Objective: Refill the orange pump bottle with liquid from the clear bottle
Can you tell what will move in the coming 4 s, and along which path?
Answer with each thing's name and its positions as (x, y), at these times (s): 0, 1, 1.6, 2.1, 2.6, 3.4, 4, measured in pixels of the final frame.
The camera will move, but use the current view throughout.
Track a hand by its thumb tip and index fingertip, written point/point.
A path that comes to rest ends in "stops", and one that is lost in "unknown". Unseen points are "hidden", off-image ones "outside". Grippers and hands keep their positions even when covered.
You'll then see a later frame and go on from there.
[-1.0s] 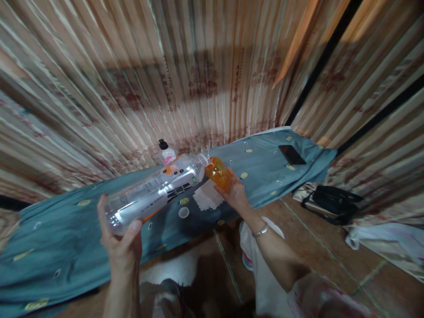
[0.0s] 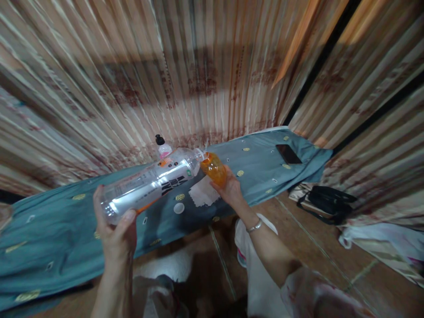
large clear plastic bottle: (150, 185) (160, 184) (169, 181) (170, 178) (172, 176) (161, 178) (163, 179)
orange pump bottle: (215, 170) (214, 166) (215, 165) (219, 165) (227, 165) (234, 163) (224, 168)
left hand: (138, 208)/(103, 185) (152, 208)/(119, 187) (150, 197)/(142, 185) unknown
right hand: (212, 182)/(220, 164) (212, 180)/(219, 165) (212, 179)/(220, 164) (213, 179)/(222, 165) (218, 176)/(230, 167) (225, 172)/(234, 164) (216, 176)/(225, 166)

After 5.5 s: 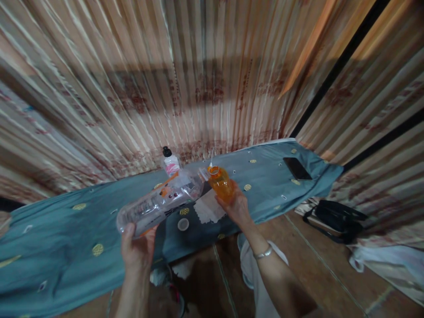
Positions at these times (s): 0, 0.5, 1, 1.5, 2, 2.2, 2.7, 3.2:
large clear plastic bottle: (162, 201) (153, 205) (145, 208) (141, 209) (139, 209) (135, 212) (131, 215) (129, 216)
orange pump bottle: (222, 185) (217, 188) (214, 190) (214, 190) (214, 190) (212, 191) stops
left hand: (136, 217)/(136, 205) (126, 222)/(127, 210) (118, 225)/(116, 211) (115, 226)/(113, 216) (111, 226)/(111, 222) (107, 230)/(107, 226) (105, 233)/(105, 227) (103, 235)/(102, 229)
right hand: (218, 195)/(228, 180) (215, 199)/(224, 181) (214, 200)/(222, 182) (215, 201)/(221, 182) (215, 202)/(222, 183) (214, 203)/(221, 183) stops

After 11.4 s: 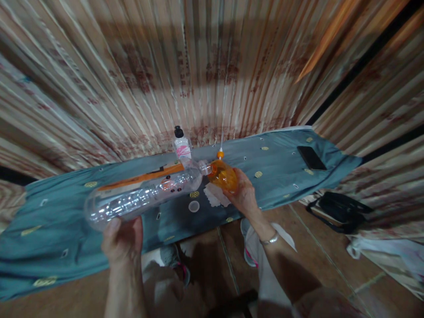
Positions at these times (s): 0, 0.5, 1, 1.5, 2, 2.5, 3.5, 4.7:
left hand: (122, 211)/(115, 200) (124, 211)/(116, 203) (121, 210)/(124, 202) (124, 209)/(121, 204) (124, 210)/(118, 203) (124, 212)/(118, 209) (123, 212)/(118, 209) (123, 212)/(120, 205)

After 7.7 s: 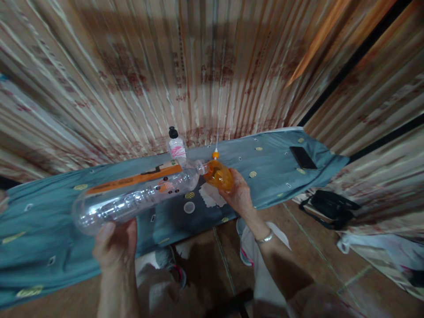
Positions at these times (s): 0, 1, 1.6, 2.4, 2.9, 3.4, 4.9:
large clear plastic bottle: (136, 196) (135, 196) (135, 196) (140, 195) (171, 184) (198, 177) (164, 173)
orange pump bottle: (219, 177) (219, 177) (219, 177) (220, 176) (226, 172) (239, 167) (238, 168)
left hand: (118, 216)/(112, 211) (119, 216)/(112, 208) (119, 214)/(111, 205) (122, 211)/(117, 203) (151, 201)/(144, 187) (174, 192)/(180, 184) (151, 195)/(160, 187)
right hand: (221, 189)/(228, 169) (221, 189)/(228, 169) (221, 188)/(228, 168) (221, 188)/(228, 168) (223, 183)/(233, 166) (230, 178)/(240, 166) (227, 176)/(235, 168)

